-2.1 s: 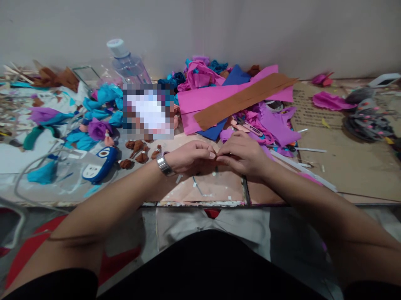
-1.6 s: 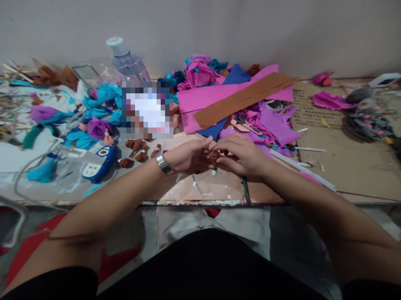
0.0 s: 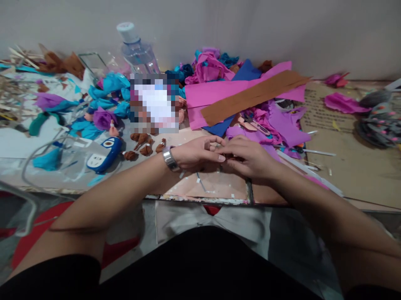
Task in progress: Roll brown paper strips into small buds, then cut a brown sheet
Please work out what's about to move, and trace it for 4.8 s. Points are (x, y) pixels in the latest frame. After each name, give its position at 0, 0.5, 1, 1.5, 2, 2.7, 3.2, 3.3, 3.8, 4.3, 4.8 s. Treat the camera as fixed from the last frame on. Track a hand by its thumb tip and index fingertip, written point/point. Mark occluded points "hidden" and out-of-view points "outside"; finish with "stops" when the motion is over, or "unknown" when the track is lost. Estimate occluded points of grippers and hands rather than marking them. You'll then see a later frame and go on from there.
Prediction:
left hand: (229, 161)/(228, 147) (230, 155)/(227, 140) (226, 157)/(228, 141) (231, 158)/(230, 141) (230, 156)/(230, 139) (226, 161)/(231, 146) (223, 170)/(231, 150) (224, 171)/(230, 153) (231, 158)/(232, 142) (229, 156)/(229, 143) (226, 167)/(229, 152)
right hand: (223, 162)/(214, 155) (222, 164)/(223, 151) (223, 161)/(223, 156) (223, 165)/(219, 155) (223, 162)/(225, 153) (224, 167)/(226, 165) (222, 170)/(217, 158) (223, 170)/(213, 160) (222, 165)/(223, 153) (223, 165)/(221, 152) (221, 172)/(215, 161)

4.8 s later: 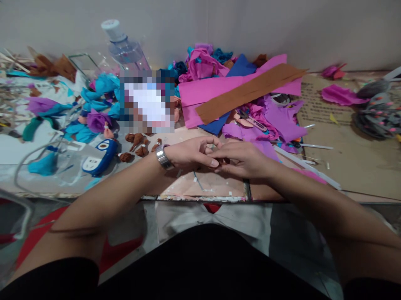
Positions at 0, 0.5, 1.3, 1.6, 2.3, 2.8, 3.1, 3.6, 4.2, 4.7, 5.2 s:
brown crepe paper bud: (224, 160) (224, 144) (227, 139) (229, 139) (228, 138) (224, 148) (222, 150) (226, 141) (224, 140) (227, 136) (226, 135)
left hand: (221, 165)/(224, 149) (223, 154)/(222, 139) (224, 141)/(213, 145) (224, 141)/(214, 143) (218, 142)/(217, 130) (225, 158)/(227, 156) (225, 159)/(227, 160) (223, 147)/(227, 153) (223, 154)/(221, 138) (222, 144)/(218, 142) (221, 144)/(218, 135)
right hand: (217, 170)/(209, 160) (220, 154)/(223, 143) (223, 148)/(231, 133) (225, 149)/(234, 133) (225, 146)/(234, 131) (217, 160)/(220, 144) (217, 164)/(216, 145) (222, 151)/(220, 137) (222, 144)/(221, 136) (222, 144)/(223, 135) (223, 142)/(221, 129)

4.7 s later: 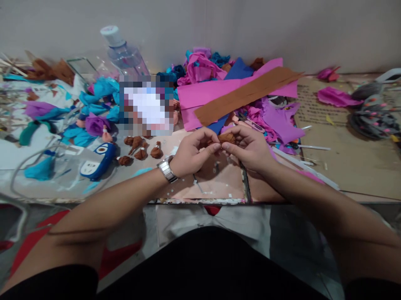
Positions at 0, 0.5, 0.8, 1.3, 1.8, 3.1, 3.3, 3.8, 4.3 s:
brown crepe paper bud: (226, 139) (225, 138) (227, 139) (223, 143) (226, 142) (227, 147) stops
left hand: (221, 147)/(217, 145) (220, 146)/(217, 138) (222, 144)/(216, 145) (224, 155)/(218, 148) (222, 150)/(218, 160) (226, 145)/(217, 160) (226, 145)/(217, 158) (222, 150)/(221, 155) (224, 148)/(217, 159)
right hand: (222, 147)/(222, 138) (222, 145)/(220, 132) (222, 146)/(221, 136) (220, 147)/(220, 140) (219, 148)/(219, 140) (220, 155)/(220, 148) (221, 157)/(219, 149) (217, 148)/(218, 144) (219, 155)/(220, 148)

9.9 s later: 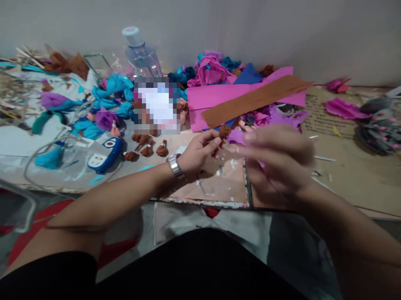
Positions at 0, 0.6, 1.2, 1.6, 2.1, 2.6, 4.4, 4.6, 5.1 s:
brown crepe paper bud: (224, 132) (234, 147) (237, 148) (237, 149) (233, 141) (201, 103) (202, 101) (204, 103) (207, 106)
left hand: (226, 140)/(223, 144) (230, 149)/(225, 157) (235, 153)/(225, 164) (233, 155)/(228, 162) (229, 147)/(225, 151) (209, 115)/(205, 119) (205, 111)/(204, 116) (206, 114)/(206, 118) (209, 116)/(208, 120)
right hand: (236, 168)/(230, 145) (226, 152)/(226, 148) (229, 156)/(228, 151) (230, 157)/(230, 154) (238, 148)/(232, 135) (230, 147)/(228, 146) (212, 143)/(208, 141) (215, 140)/(212, 138) (215, 140)/(214, 140)

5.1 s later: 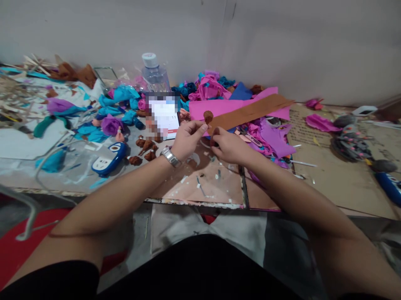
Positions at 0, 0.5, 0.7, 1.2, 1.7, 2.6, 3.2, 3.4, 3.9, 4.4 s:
brown crepe paper bud: (208, 117) (214, 124) (217, 128) (220, 131) (220, 131) (230, 167) (231, 167) (232, 166) (232, 161) (231, 156)
thin white tape roll: (209, 143) (213, 152) (214, 154) (218, 157) (217, 155) (216, 144) stops
left hand: (210, 125)/(208, 128) (211, 131)/(211, 135) (214, 135)/(213, 139) (218, 138)/(214, 142) (219, 138)/(213, 142) (224, 159)/(226, 160) (224, 160)/(227, 161) (224, 159)/(228, 159) (224, 156)/(226, 155) (224, 153)/(225, 152)
right hand: (213, 146)/(213, 146) (221, 155)/(217, 156) (222, 155)/(219, 160) (224, 158)/(221, 163) (222, 155)/(218, 157) (225, 149)/(226, 143) (225, 150)/(228, 147) (225, 148)/(223, 142) (227, 147)/(230, 141) (228, 145)/(227, 143)

